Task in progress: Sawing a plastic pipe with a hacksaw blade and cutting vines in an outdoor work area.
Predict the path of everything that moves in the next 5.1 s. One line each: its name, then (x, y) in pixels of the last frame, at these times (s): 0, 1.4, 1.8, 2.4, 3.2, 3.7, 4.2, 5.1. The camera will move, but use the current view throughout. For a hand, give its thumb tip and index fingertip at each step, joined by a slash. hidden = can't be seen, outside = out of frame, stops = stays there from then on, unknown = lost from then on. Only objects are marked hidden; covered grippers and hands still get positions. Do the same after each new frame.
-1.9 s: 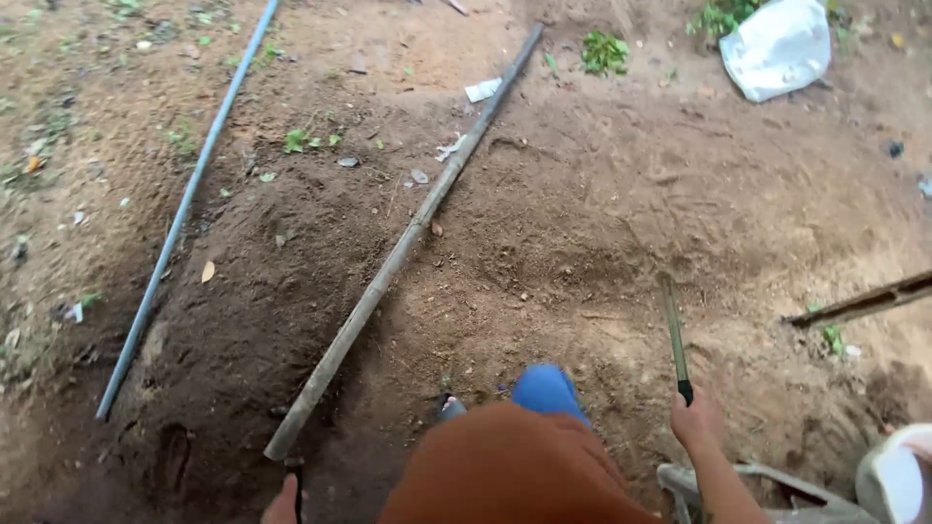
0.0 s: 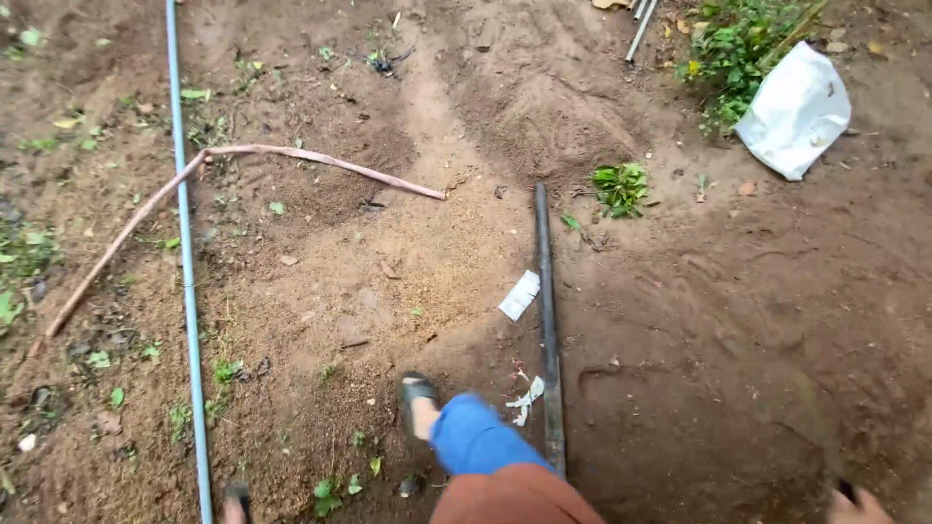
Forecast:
hacksaw blade with black handle: (837, 469) hidden hidden (551, 96) outside outside outside outside
dark grey plastic pipe: hidden hidden hidden (284, 27) outside outside outside outside

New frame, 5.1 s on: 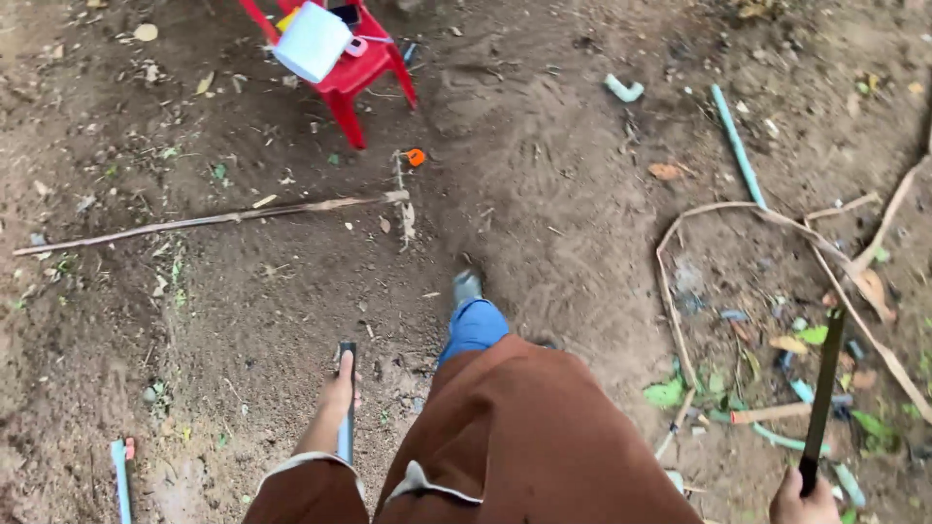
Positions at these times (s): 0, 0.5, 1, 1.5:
hacksaw blade with black handle: (823, 400) (767, 298) (703, 271) (773, 240)
dark grey plastic pipe: (345, 415) (333, 276) (354, 205) (446, 74)
left hand: (347, 351)/(361, 381) (343, 218)/(354, 246) (377, 152)/(380, 184) (471, 24)/(471, 63)
right hand: (792, 465)/(796, 478) (743, 356)/(752, 374) (693, 318)/(694, 332) (749, 275)/(747, 293)

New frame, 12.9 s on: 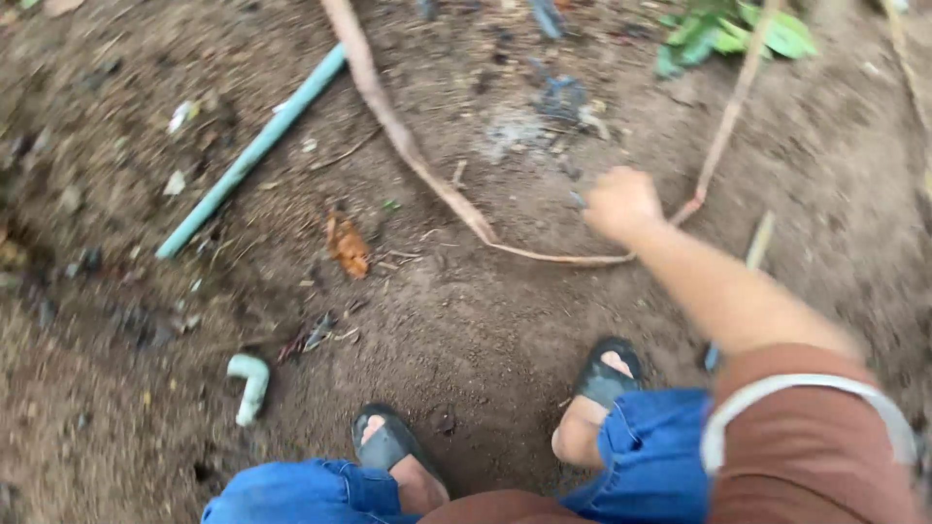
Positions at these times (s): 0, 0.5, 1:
long tan vine-like hose: (488, 240) (486, 235) (537, 229)
right hand: (588, 208)/(598, 208) (450, 234)/(471, 224) (527, 251)/(559, 236)

